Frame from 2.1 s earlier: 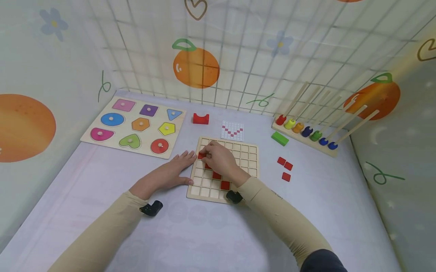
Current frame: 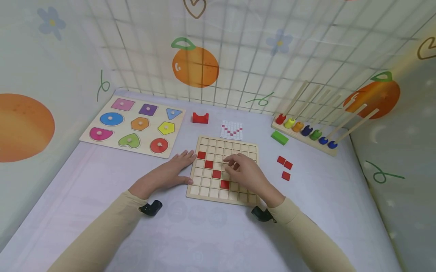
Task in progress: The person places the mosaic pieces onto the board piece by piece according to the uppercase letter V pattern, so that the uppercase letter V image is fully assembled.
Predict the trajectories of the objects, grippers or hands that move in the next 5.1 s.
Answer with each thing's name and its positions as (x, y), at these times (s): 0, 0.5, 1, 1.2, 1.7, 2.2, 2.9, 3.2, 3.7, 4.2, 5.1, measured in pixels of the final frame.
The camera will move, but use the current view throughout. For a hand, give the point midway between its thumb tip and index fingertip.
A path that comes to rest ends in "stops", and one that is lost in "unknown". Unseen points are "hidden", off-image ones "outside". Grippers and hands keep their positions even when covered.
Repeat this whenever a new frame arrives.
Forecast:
red square mosaic tile: (285, 176) (285, 176) (286, 175) (286, 175) (286, 175) (285, 175) (284, 174) (282, 174) (275, 173) (265, 173) (244, 176)
right hand: (223, 165) (240, 169) (260, 171) (270, 172) (282, 174) (282, 176) (281, 174) (281, 172) (274, 172) (265, 172) (244, 176)

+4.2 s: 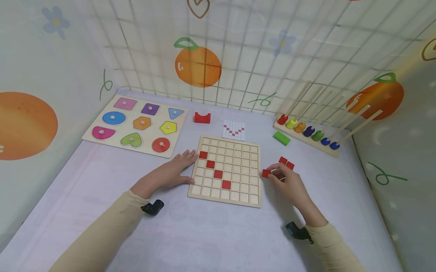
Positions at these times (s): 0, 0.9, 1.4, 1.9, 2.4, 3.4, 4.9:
red square mosaic tile: (266, 173) (245, 176) (238, 177) stops
right hand: (267, 173) (245, 176) (237, 177) (235, 178) (233, 178) (234, 177) (266, 169)

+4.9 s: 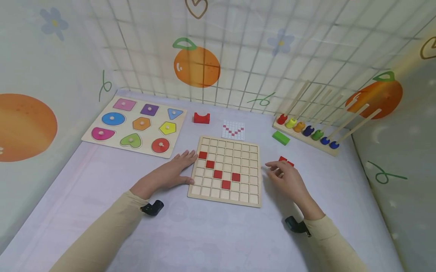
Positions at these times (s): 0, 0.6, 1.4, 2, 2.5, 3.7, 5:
red square mosaic tile: (283, 159) (282, 161) (281, 161) (280, 162) (279, 163) (273, 164) (248, 169)
right hand: (266, 169) (278, 161) (279, 162) (278, 162) (276, 163) (273, 163) (248, 169)

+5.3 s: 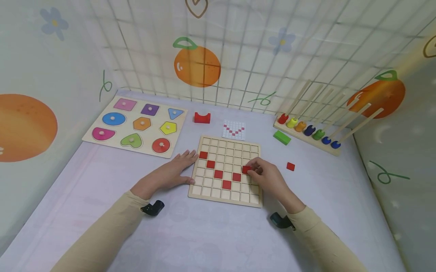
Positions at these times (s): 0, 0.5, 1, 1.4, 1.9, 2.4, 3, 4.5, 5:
right hand: (246, 169) (245, 171) (243, 171) (243, 171) (245, 170) (252, 171) (268, 169) (289, 166) (288, 165)

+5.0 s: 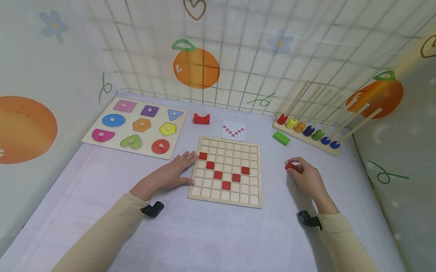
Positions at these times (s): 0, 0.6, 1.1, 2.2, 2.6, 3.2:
red square mosaic tile: (290, 166) (286, 165) (276, 164) (254, 163) stops
right hand: (287, 165) (286, 164) (276, 163) (254, 162) stops

